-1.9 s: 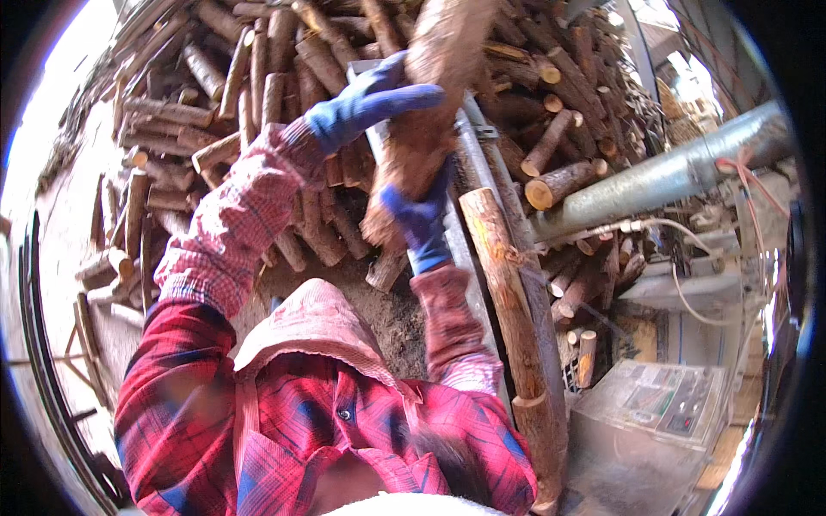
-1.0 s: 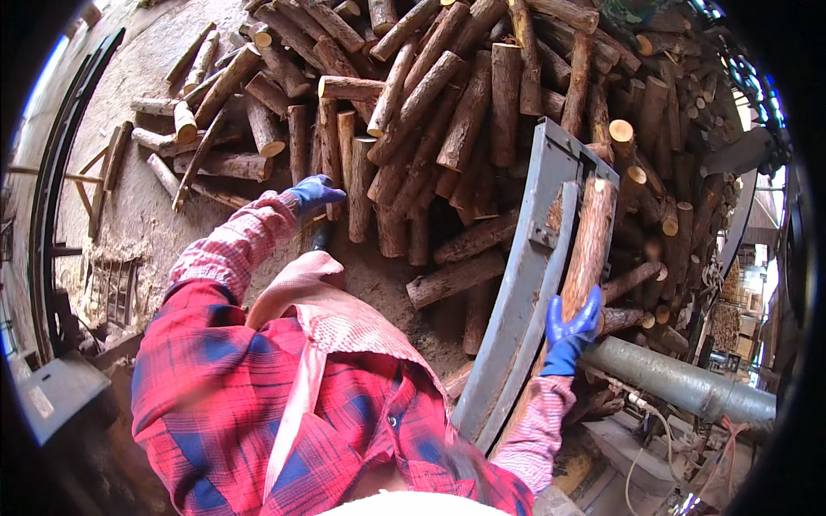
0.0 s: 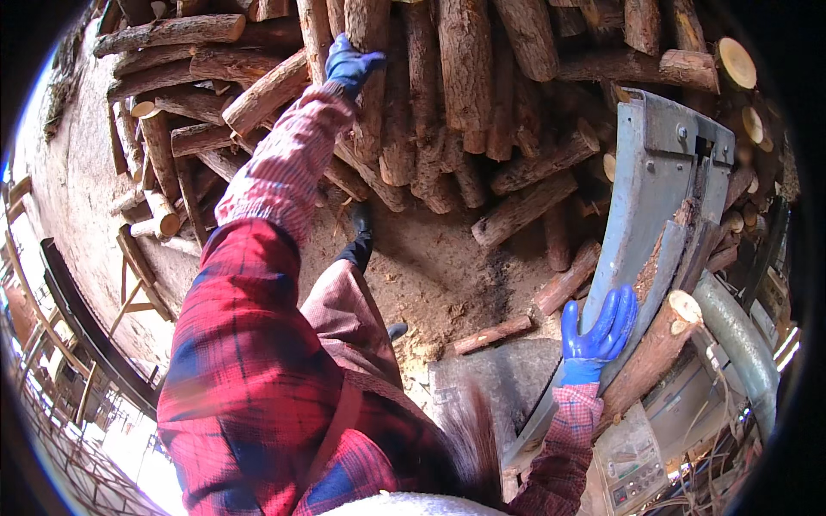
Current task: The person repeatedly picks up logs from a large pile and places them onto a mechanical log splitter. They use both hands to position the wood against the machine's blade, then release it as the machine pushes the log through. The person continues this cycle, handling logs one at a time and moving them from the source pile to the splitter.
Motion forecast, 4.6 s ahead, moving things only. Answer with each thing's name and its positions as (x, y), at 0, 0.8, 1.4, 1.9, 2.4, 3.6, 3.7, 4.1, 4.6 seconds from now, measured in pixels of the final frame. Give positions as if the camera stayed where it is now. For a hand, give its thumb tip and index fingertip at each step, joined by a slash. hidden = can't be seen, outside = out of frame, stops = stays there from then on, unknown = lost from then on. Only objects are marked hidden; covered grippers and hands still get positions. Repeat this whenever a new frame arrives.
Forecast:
slender rough bark log: (368, 71) (534, 383) (677, 262) (581, 429) stops
thick knotted log: (527, 32) (527, 32) (527, 32) (527, 32) outside (462, 290) (409, 311) (428, 419) (579, 515)
left hand: (385, 57)/(351, 38) (514, 275)/(533, 244) (376, 320)/(360, 269) (379, 156)/(369, 149) outside (401, 319)/(402, 308) (379, 362)/(371, 352) (406, 325)/(455, 324) (569, 381)/(589, 344)
right hand: (576, 301)/(617, 290) (451, 364)/(508, 296) (636, 299)/(676, 252) (575, 305)/(630, 288) (584, 294)/(617, 281) (476, 192)/(439, 153) (442, 199)/(403, 169) (469, 348)/(443, 318) (466, 415)/(541, 393)

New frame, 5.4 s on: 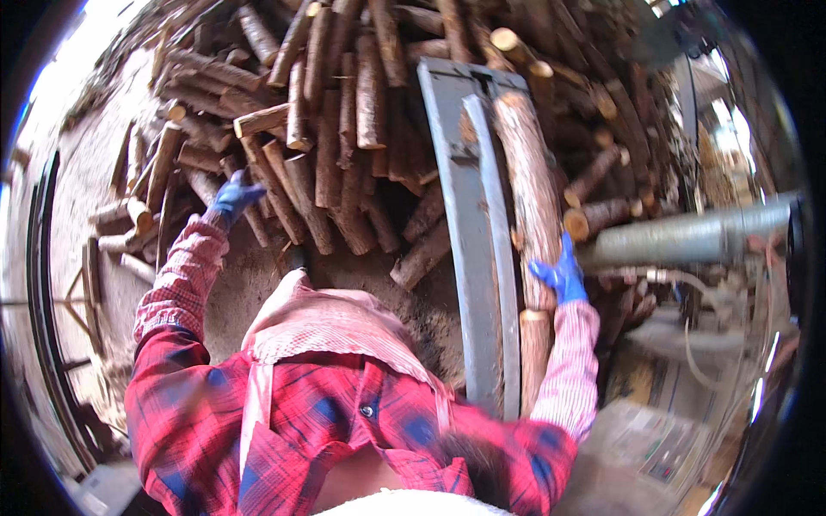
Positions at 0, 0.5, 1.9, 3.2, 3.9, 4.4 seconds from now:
thick knotted log: (529, 193) (514, 141) (514, 141) (514, 141) (514, 141) hidden
orange-brown bark log: (370, 93) (370, 93) (356, 79) (525, 195) (511, 145) (511, 145)
left hand: (265, 187)/(244, 170) (319, 159)/(305, 155) (362, 63)/(364, 61) (258, 253)/(253, 250) (331, 82)/(341, 85) (344, 87)/(349, 92)
right hand: (531, 264)/(567, 232) (418, 125)/(433, 95) (423, 113)/(440, 90) (539, 203)/(577, 189) (423, 135)/(441, 119) (434, 148)/(451, 138)

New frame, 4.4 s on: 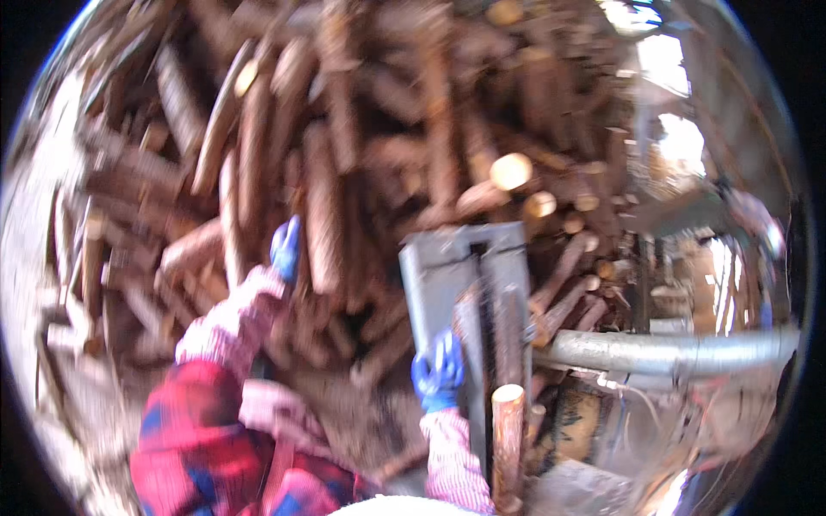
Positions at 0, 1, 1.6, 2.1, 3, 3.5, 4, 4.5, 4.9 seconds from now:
thick flaky bark log: (323, 206) (327, 191) (296, 382) (555, 475) (532, 480) (542, 504) outside stops
pinkish brown log: (194, 248) (194, 248) (194, 248) (194, 248) (194, 248) (194, 248) (194, 248) (194, 248) (217, 236)
left hand: (297, 220)/(303, 226) (337, 250)/(298, 228) (267, 375)/(277, 371) (454, 433)/(460, 395) (472, 460)/(463, 458) (498, 493)/(495, 492) (293, 388)/(289, 381) (187, 259)/(186, 229) (196, 274)/(193, 239)
right hand: (423, 355)/(441, 340) (424, 356)/(444, 339) (280, 346)/(259, 344) (533, 429)/(545, 374) (486, 449)/(524, 416) (514, 477)/(550, 451) (454, 417)/(487, 385) (413, 339)/(424, 307) (416, 341)/(426, 309)

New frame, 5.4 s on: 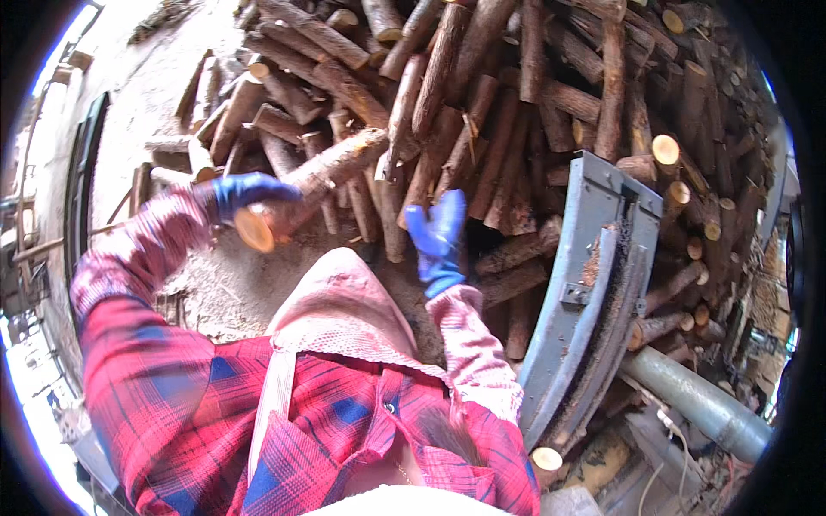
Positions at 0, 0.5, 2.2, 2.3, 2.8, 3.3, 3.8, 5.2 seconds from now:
pinkish brown log: (310, 184) (541, 349) (530, 483) (530, 483) (530, 483) (530, 483) (530, 483) hidden
thick tan log: (432, 161) hidden (435, 155) (431, 155) (405, 191) (404, 320) (605, 438) hidden
left hand: (277, 219)/(297, 203) (466, 389)/(484, 336) (451, 116)/(446, 107) (447, 115)/(449, 108) (406, 189)/(398, 157) (405, 272)/(416, 282) (555, 417)/(567, 381) (302, 75)/(308, 74)
right hand: (412, 211)/(451, 194) (545, 370)/(574, 325) (553, 240)/(589, 228) (554, 238)/(590, 226) (418, 209)/(394, 213) (426, 323)/(405, 311) (561, 449)/(614, 435) (554, 244)/(572, 217)

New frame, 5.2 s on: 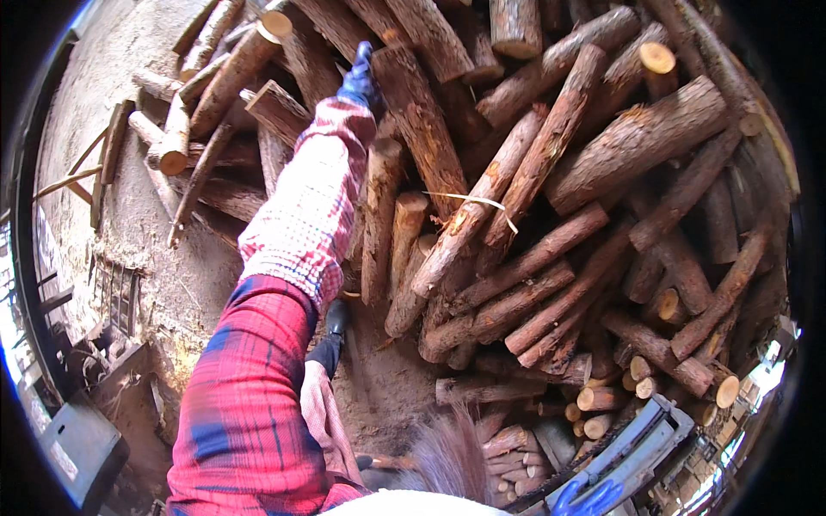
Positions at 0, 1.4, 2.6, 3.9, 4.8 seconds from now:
dark log with yellow patches: (419, 129) outside outside stops
pale bark log: (410, 290) (410, 290) (410, 290) (366, 453) outside
left hand: (363, 50)/(373, 50) outside (353, 392)/(348, 370) (348, 434)/(359, 431) outside/(431, 507)
right hand: (582, 476)/(615, 475) outside outside (388, 487)/(359, 477) outside

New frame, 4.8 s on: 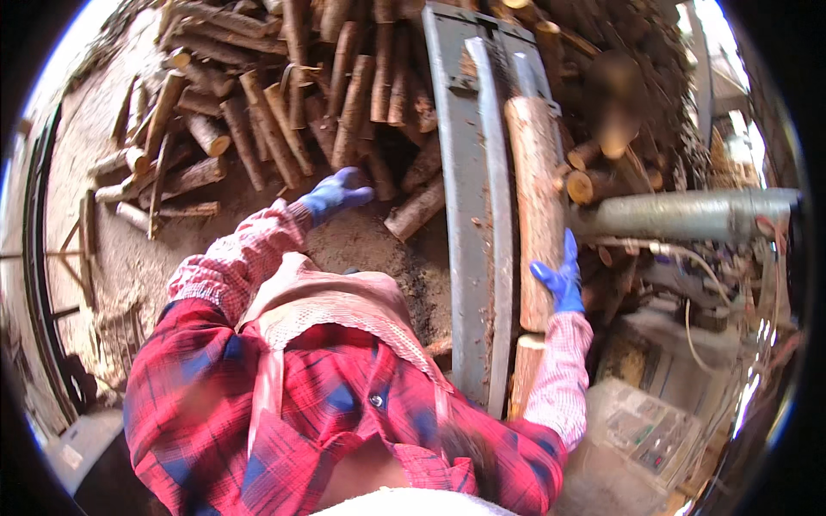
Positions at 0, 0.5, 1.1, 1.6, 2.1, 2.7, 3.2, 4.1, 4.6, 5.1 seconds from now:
reddish brown log: (352, 110) (352, 110) (359, 104) (318, 135) (470, 98) (519, 146) (429, 106) stops
slim brown log: (271, 129) (271, 129) (271, 129) (271, 129) (271, 129) (271, 129) (271, 129) (281, 136) (302, 118) (327, 178)
left hand: (370, 194)/(357, 174) (307, 190)/(296, 189) (263, 212)/(262, 220) (327, 164)/(338, 171) (456, 82)/(466, 79) (272, 219)/(264, 224) (263, 162)/(258, 171) (283, 141)/(283, 118) (242, 57)/(269, 47) (322, 60)/(346, 51)
right hand: (531, 269)/(564, 234) (406, 160)/(421, 131) (351, 152)/(367, 155) (333, 187)/(333, 199) (468, 150)/(493, 132) (517, 207)/(552, 185) (446, 151)/(460, 120) (391, 167)/(424, 141) (304, 153)/(318, 129) (342, 252)/(361, 194)

